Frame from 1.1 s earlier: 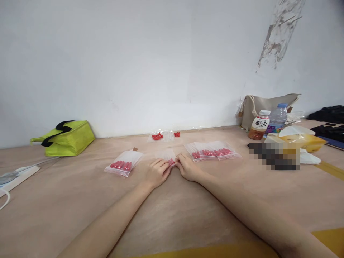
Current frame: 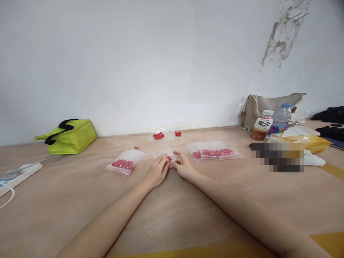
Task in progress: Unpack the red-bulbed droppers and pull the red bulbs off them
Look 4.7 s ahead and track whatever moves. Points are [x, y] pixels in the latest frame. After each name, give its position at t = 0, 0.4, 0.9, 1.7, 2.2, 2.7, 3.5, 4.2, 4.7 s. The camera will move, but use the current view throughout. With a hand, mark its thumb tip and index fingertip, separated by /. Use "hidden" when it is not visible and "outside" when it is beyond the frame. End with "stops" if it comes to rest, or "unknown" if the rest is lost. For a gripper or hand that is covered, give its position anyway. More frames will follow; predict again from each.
clear zip bag: [164, 156] [163, 158] [167, 163] stops
left hand: [169, 164]/[171, 166] [167, 164]/[171, 160] [164, 163]/[165, 164] [162, 165]/[163, 158] [162, 165]/[165, 156] [161, 166]/[167, 160] stops
right hand: [171, 162]/[172, 153] [170, 167]/[170, 156] [179, 167]/[175, 157] [176, 166]/[170, 162] [172, 166]/[172, 162] [173, 165]/[174, 164] [173, 167]/[174, 167] [174, 165]/[175, 164] [176, 166]/[172, 164]

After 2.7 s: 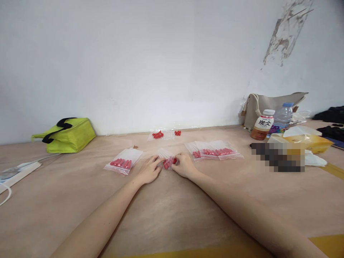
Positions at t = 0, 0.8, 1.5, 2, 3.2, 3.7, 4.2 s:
clear zip bag: [166, 160] [165, 161] [165, 160] [165, 161] [159, 162] [162, 162] [166, 164]
bunch of red-bulbed droppers: hidden [174, 164] [174, 163] [174, 164] [196, 157] [183, 155] [182, 155]
left hand: [160, 165]/[166, 159] [159, 166]/[166, 160] [159, 166]/[166, 161] [159, 166]/[165, 161] [157, 161]/[157, 162] [159, 163]/[160, 158] [157, 165]/[159, 156]
right hand: [173, 164]/[173, 163] [172, 166]/[174, 167] [173, 165]/[174, 164] [175, 166]/[171, 163] [200, 160]/[193, 156] [182, 159]/[182, 157] [173, 172]/[171, 172]

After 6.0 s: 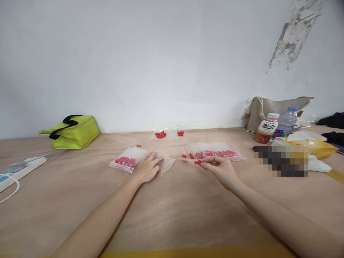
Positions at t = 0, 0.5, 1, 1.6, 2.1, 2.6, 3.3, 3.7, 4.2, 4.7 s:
clear zip bag: [166, 163] [166, 163] [162, 162] [149, 155] [135, 152] stops
clear zip bag: [128, 159] [128, 159] [128, 159] [128, 159] [112, 161] [118, 161] [163, 155] [170, 158] [173, 158] [173, 158]
bunch of red-bulbed droppers: [196, 162] [195, 148] [191, 154] stops
left hand: [158, 166]/[163, 159] [161, 168]/[170, 165] [174, 174]/[177, 164] [156, 164]/[160, 158] [137, 166]/[135, 150] [118, 171]/[121, 159] [164, 160]/[170, 156] [171, 167]/[172, 163] [172, 168]/[175, 169] [172, 167]/[171, 168]
right hand: [201, 163]/[201, 162] [192, 149]/[191, 149] [189, 154]/[188, 155] [189, 157]/[187, 156] [188, 158]/[187, 158] [203, 152]/[200, 151] [189, 160]/[187, 156] [179, 164]/[179, 167] [180, 164]/[181, 166] [179, 166]/[175, 168]

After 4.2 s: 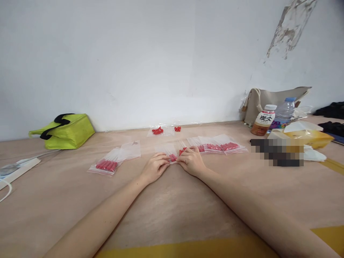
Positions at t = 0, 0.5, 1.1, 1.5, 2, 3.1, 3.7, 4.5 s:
clear zip bag: [168, 154] [168, 154] [165, 155] [164, 154] [168, 156] [166, 159] stops
left hand: [169, 164]/[171, 165] [169, 163]/[168, 164] [170, 162]/[173, 163] [167, 159]/[169, 162] [162, 159]/[167, 154] [163, 164]/[167, 164] stops
right hand: [177, 160]/[178, 162] [176, 162]/[172, 164] [175, 161]/[172, 164] [173, 164]/[170, 167] [176, 161]/[176, 163] [173, 165]/[171, 160] [171, 165]/[171, 161] [173, 163]/[170, 162]

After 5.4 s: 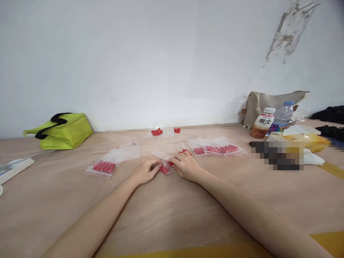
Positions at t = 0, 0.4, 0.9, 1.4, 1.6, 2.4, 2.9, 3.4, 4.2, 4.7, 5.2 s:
bunch of red-bulbed droppers: [171, 163] [174, 164] [175, 165] [185, 150] [198, 139] [188, 150] stops
bunch of red-bulbed droppers: hidden hidden [162, 168] [162, 168] [162, 168] [162, 168] [162, 168] [168, 167] [179, 155] [200, 141] [195, 148]
left hand: [161, 165]/[163, 167] [161, 164]/[163, 167] [161, 164]/[161, 168] [161, 164]/[160, 166] [160, 164]/[161, 165] [160, 163]/[167, 163] [154, 162]/[162, 160] [160, 168]/[165, 161] [155, 166]/[163, 158] [162, 164]/[165, 158] [154, 165]/[160, 159]
right hand: [175, 164]/[169, 162] [171, 170]/[171, 164] [176, 171]/[174, 169] [192, 150]/[189, 150] [199, 137]/[198, 137] [187, 150]/[185, 152] [176, 168]/[177, 168] [167, 175]/[168, 171] [180, 159]/[178, 156] [197, 142]/[198, 140] [192, 148]/[192, 151]

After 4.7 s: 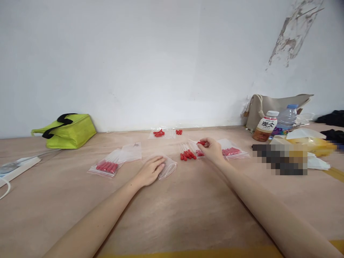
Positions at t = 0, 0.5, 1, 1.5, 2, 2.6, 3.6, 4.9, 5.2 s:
clear zip bag: [167, 166] [164, 167] [164, 167] [164, 165] [161, 164] [144, 156] [130, 152] stops
clear zip bag of red-bulbed droppers: [109, 163] [109, 163] [109, 163] [109, 163] [109, 163] [109, 163] [88, 144] [154, 164] [154, 164]
bunch of red-bulbed droppers: [183, 155] [183, 155] [183, 155] [183, 155] [183, 155] [183, 155] [183, 155] [189, 151] [186, 151]
bunch of red-bulbed droppers: [202, 143] [197, 150] [196, 153] [196, 153] [196, 153] [196, 153] [196, 153] [195, 152] [192, 153]
left hand: [163, 166]/[167, 159] [156, 166]/[162, 160] [164, 164]/[163, 159] [163, 163]/[162, 155] [161, 166]/[153, 155] [135, 152]/[140, 146] [89, 140]/[83, 141] [189, 158]/[192, 148] [182, 158]/[186, 148]
right hand: [199, 144]/[200, 142] [194, 150]/[193, 153] [169, 171]/[169, 166] [177, 176]/[170, 171] [171, 181]/[169, 177] [171, 180]/[169, 172] [179, 167]/[177, 163] [193, 157]/[190, 154] [188, 158]/[187, 154]

